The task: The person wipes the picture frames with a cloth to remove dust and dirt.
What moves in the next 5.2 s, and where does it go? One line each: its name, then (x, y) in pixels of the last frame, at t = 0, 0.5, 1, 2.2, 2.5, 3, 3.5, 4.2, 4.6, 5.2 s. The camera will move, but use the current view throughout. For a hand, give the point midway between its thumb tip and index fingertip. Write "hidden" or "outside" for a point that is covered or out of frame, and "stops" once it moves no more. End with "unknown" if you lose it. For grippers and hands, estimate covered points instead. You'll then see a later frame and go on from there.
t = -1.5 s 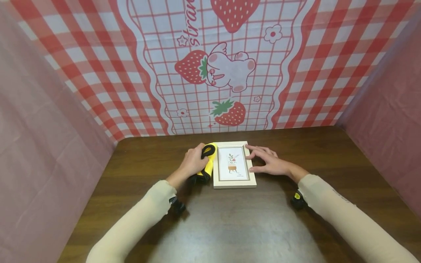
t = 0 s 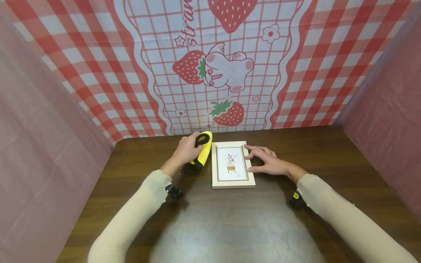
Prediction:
yellow cloth with black trim: (201, 152) (199, 159) (195, 163) (206, 176) (205, 181) (206, 181) (206, 181) (212, 181) (216, 181) (227, 182)
left hand: (206, 140) (204, 147) (201, 153) (210, 179) (214, 189) (216, 189) (215, 188) (228, 189) (234, 188) (247, 187)

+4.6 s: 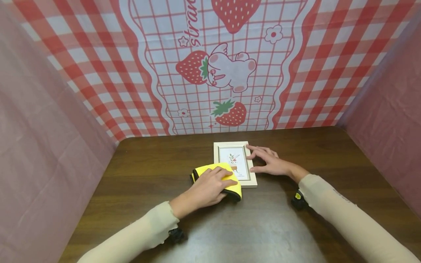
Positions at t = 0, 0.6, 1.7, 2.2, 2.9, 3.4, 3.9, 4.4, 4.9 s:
yellow cloth with black trim: (218, 180) (229, 181) (233, 182) (224, 182) (209, 181) (208, 180) (213, 180) (224, 180) (233, 181)
left hand: (236, 187) (249, 187) (252, 189) (241, 189) (224, 188) (223, 187) (230, 185) (243, 184) (253, 182)

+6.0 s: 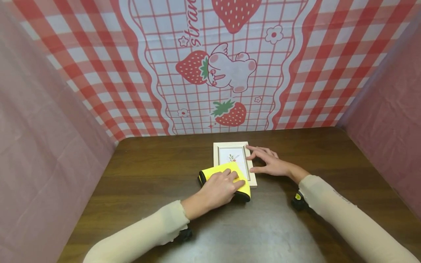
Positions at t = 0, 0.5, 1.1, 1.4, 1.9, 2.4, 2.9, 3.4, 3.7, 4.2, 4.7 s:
yellow cloth with black trim: (226, 180) (211, 180) (207, 174) (209, 179) (210, 182) (212, 190) (212, 190) (213, 190) stops
left hand: (243, 184) (229, 184) (223, 178) (225, 184) (227, 189) (229, 188) (224, 181) (226, 182) stops

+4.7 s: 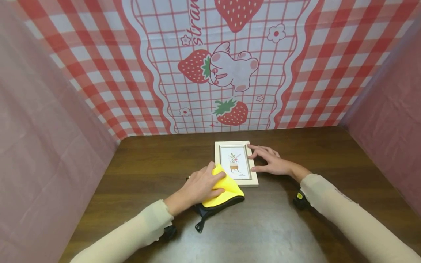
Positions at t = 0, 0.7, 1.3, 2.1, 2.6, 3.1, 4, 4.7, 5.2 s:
yellow cloth with black trim: (217, 190) (225, 191) (236, 192) (243, 192) (241, 192) (233, 192) (218, 192) (224, 192) (232, 191)
left hand: (229, 182) (237, 182) (248, 182) (254, 182) (251, 182) (243, 183) (229, 182) (235, 182) (243, 181)

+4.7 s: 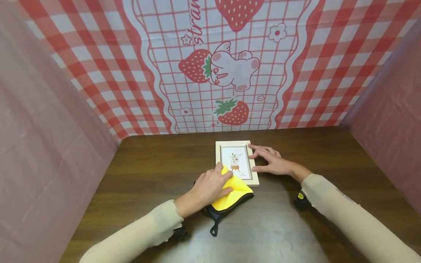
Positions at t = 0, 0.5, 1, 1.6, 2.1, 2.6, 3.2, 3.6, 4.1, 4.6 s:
yellow cloth with black trim: (225, 191) (233, 191) (241, 192) (239, 192) (227, 191) (219, 191) (228, 195) (239, 199) stops
left hand: (236, 182) (244, 181) (252, 181) (248, 182) (237, 182) (230, 181) (240, 187) (253, 196) (258, 199) (257, 199)

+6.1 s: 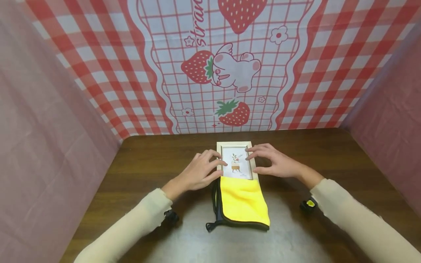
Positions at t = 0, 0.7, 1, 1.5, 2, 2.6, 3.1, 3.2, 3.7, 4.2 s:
yellow cloth with black trim: (241, 202) (241, 202) (241, 202) (241, 202) (240, 202) (240, 204) (239, 202) (239, 202) (240, 200) (243, 186)
left hand: (229, 169) (218, 154) (221, 155) (223, 157) (225, 162) stops
right hand: (254, 166) (246, 176) (243, 188) (239, 210) (239, 221) (241, 220) (242, 211) (242, 211) (244, 205) (247, 190)

